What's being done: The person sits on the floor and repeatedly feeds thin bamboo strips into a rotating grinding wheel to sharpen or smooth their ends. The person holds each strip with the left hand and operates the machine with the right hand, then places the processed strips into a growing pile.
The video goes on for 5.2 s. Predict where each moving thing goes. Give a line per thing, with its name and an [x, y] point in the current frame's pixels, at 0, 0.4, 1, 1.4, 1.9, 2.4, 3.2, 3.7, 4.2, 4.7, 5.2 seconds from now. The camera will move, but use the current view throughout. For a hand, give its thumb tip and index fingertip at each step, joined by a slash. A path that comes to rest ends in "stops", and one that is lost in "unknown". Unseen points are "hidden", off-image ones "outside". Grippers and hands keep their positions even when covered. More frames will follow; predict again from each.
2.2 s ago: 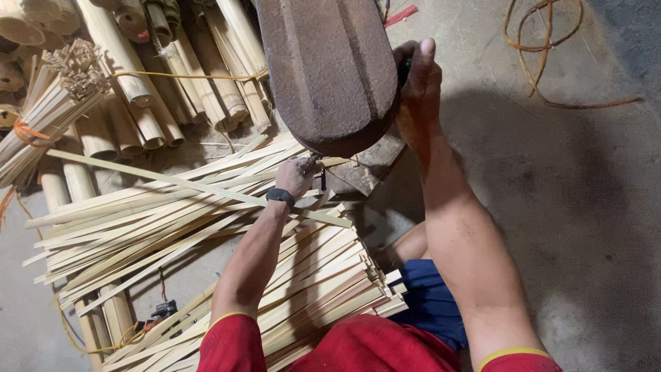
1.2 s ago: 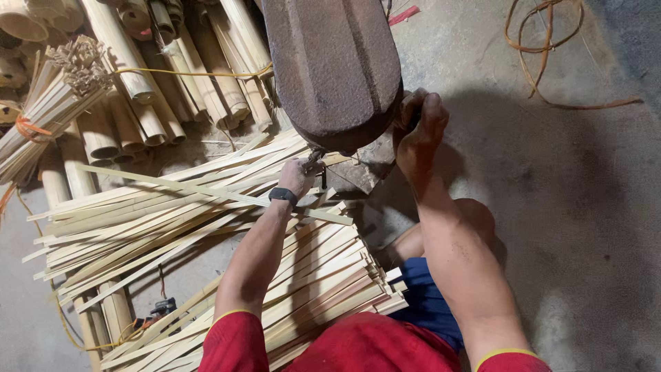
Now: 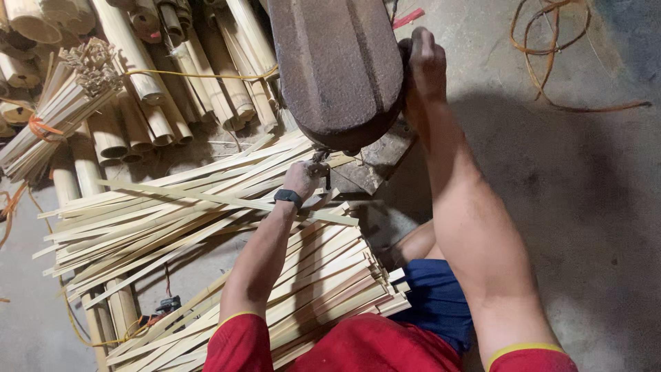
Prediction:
black machine lever handle: [406, 52] [407, 50] [406, 49] [404, 51] [411, 65] [416, 110] [414, 127] [407, 51] [401, 37] stops
thin bamboo strip: [205, 203] [191, 201] hidden hidden hidden hidden hidden hidden hidden hidden hidden
thin greenish bamboo strip: [227, 200] [227, 200] [207, 202] [203, 203] [204, 199] [200, 204] [201, 207] [197, 212] hidden hidden hidden
thin bamboo strip: hidden hidden hidden hidden hidden hidden hidden hidden [199, 263] [168, 238] [201, 209]
left hand: [318, 171]/[327, 167] [292, 170]/[288, 161] [303, 204]/[304, 188] [323, 171]/[319, 167] [323, 168]/[317, 170] [323, 170]/[318, 170] [323, 168]/[321, 167] [325, 169]/[323, 165] [306, 197]/[304, 191] [324, 185]/[323, 180] [328, 167]/[327, 162]
right hand: [425, 43]/[408, 55] [427, 35]/[390, 53] [434, 27]/[392, 53] [432, 29]/[391, 59] [447, 51]/[405, 62] [446, 88]/[414, 117] [438, 107]/[415, 133] [413, 43]/[400, 35] [401, 33]/[387, 28] [399, 37]/[387, 33] [400, 43]/[391, 34]

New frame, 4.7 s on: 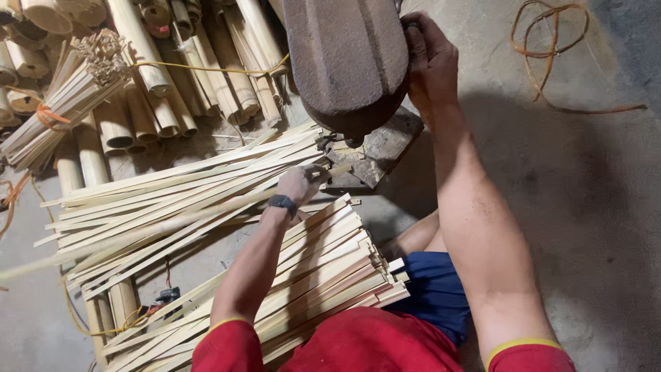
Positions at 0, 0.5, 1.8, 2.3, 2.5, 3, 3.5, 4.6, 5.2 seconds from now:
black machine lever handle: [410, 29] [409, 32] [424, 112] [422, 120] [423, 121] [426, 83] [426, 78] [428, 90] [430, 92]
thin bamboo strip: [170, 224] [203, 197] [198, 197] [199, 197] [199, 197] [199, 198] hidden hidden hidden
thin bamboo strip: hidden hidden hidden hidden hidden hidden [223, 273] [219, 249] [203, 220]
left hand: [326, 178]/[325, 172] [330, 160]/[329, 156] [328, 159]/[328, 157] [330, 159]/[329, 155] [330, 159]/[329, 154] [329, 161]/[328, 156] [312, 209]/[311, 201] [318, 169]/[318, 166] [322, 170]/[328, 164]
right hand: [407, 27]/[395, 24] [408, 33]/[399, 25] [414, 113]/[418, 99] [413, 122]/[417, 107] [414, 124]/[416, 112] [415, 79]/[416, 72] [411, 73]/[414, 67] [413, 85]/[417, 75] [413, 88]/[417, 75]

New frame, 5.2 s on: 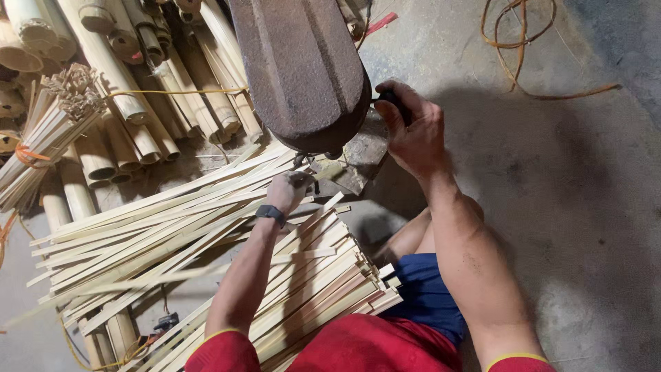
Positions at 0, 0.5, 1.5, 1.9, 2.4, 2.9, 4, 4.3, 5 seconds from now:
black machine lever handle: [393, 102] [391, 99] [394, 125] [394, 138] [384, 71] [385, 72] [384, 79] [388, 96] [393, 129]
thin bamboo strip: [191, 248] [192, 227] [194, 226] [195, 227] [188, 224] hidden hidden hidden hidden
thin bamboo strip: [186, 274] [186, 274] [186, 274] [186, 274] [186, 274] [168, 266] [186, 229] stops
left hand: [307, 184]/[312, 177] [308, 168]/[305, 165] [310, 167]/[305, 164] [310, 167]/[307, 161] [293, 169]/[295, 162] [277, 210]/[277, 199] [308, 173]/[308, 168] stops
right hand: [375, 101]/[380, 87] [375, 97]/[379, 85] [379, 126]/[380, 113] [380, 142]/[382, 128] [366, 61]/[361, 60] [371, 66]/[366, 67] [368, 74]/[366, 67] [373, 89]/[372, 83] [381, 127]/[379, 119]

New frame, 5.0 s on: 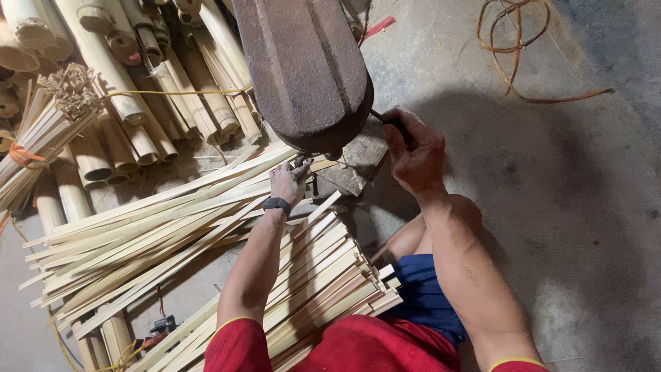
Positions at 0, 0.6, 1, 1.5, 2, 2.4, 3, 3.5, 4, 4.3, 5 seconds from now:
black machine lever handle: [398, 127] [396, 125] [388, 76] [392, 82] [394, 87] [396, 98] [399, 122] [398, 132] [388, 73] [391, 72] [390, 80]
thin bamboo strip: [191, 228] [191, 227] [167, 222] hidden hidden hidden hidden hidden hidden hidden hidden
thin bamboo strip: hidden hidden hidden [184, 241] [184, 215] [188, 213] [187, 213] [187, 213] [188, 218] [176, 221] hidden
thin bamboo strip: hidden hidden hidden hidden hidden hidden hidden hidden hidden [228, 294] [223, 269]
left hand: [309, 172]/[308, 166] [310, 173]/[309, 166] [286, 177]/[275, 156] [307, 196]/[306, 186] [314, 171]/[308, 169] [316, 171]/[311, 170] [316, 172]/[311, 169] [316, 172]/[310, 169] [313, 176]/[309, 174] [305, 202]/[289, 187] [300, 187]/[302, 186]
right hand: [386, 125]/[384, 117] [387, 126]/[385, 121] [375, 70]/[369, 70] [378, 73]/[373, 69] [377, 79]/[376, 72] [383, 88]/[383, 82] [388, 123]/[386, 112] [390, 135]/[387, 126] [377, 65]/[369, 68] stops

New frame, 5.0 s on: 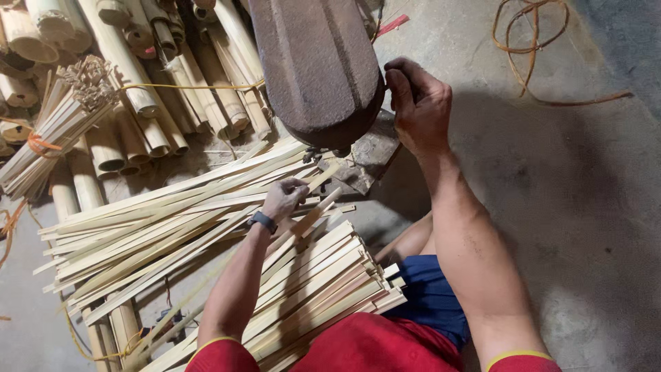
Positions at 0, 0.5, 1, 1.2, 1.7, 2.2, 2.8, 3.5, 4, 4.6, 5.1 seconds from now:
black machine lever handle: [401, 80] [403, 80] [410, 109] [408, 119] [405, 130] [397, 65] [397, 75] [400, 74] [404, 82] [409, 121] [408, 129]
thin bamboo strip: [229, 263] [204, 217] [201, 213] [201, 214] [200, 213] [163, 216] [163, 216] hidden hidden hidden hidden
thin bamboo strip: hidden hidden hidden hidden hidden [241, 279] [227, 272] [205, 217] [197, 209] stops
left hand: [308, 185]/[310, 184] [316, 166]/[311, 165] [317, 167]/[312, 162] [317, 168]/[311, 163] [317, 168]/[312, 165] [289, 175]/[282, 163] [314, 195]/[310, 198] [317, 174]/[313, 171] [318, 165]/[309, 166] [318, 166]/[311, 165] [318, 167]/[315, 163]
right hand: [390, 69]/[382, 70] [390, 69]/[383, 71] [398, 99]/[393, 97] [395, 115]/[391, 110] [398, 130]/[394, 127] [385, 54]/[379, 61] [386, 64]/[379, 68] [388, 66]/[382, 67] [394, 73]/[385, 75] [397, 115]/[394, 111] [398, 125]/[394, 123]

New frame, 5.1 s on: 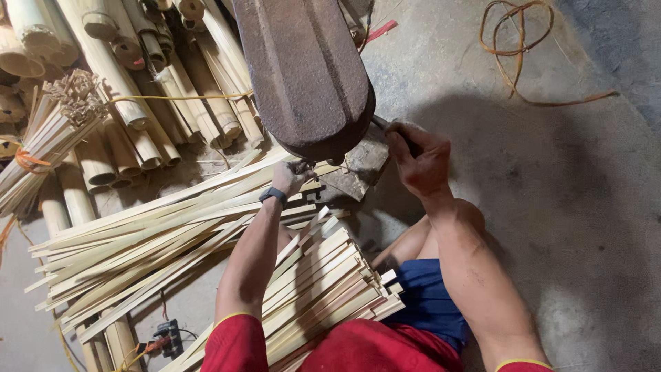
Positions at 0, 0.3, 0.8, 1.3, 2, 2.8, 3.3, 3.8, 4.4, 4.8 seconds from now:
black machine lever handle: [401, 135] [394, 105] [393, 94] [392, 99] [394, 100] [399, 130] [398, 125] [387, 68] [385, 68] [391, 70]
thin bamboo strip: hidden hidden [240, 291] [198, 254] [192, 224] [189, 222] [191, 221] [177, 226] hidden hidden
thin bamboo strip: hidden hidden hidden hidden hidden hidden hidden hidden [201, 257] [197, 229]
left hand: [312, 173]/[309, 169] [312, 174]/[309, 171] [302, 214]/[298, 211] [305, 189]/[303, 188] [311, 176]/[312, 173] [313, 175]/[312, 171] [309, 176]/[311, 171] [297, 189]/[288, 177] [310, 190]/[307, 189] [315, 174]/[307, 172]
right hand: [390, 133]/[386, 130] [387, 96]/[380, 95] [378, 84]/[373, 84] [379, 87]/[374, 87] [381, 90]/[375, 86] [388, 127]/[383, 125] [389, 123]/[383, 120] [379, 55]/[372, 67] [375, 56]/[371, 64] [380, 59]/[372, 70]

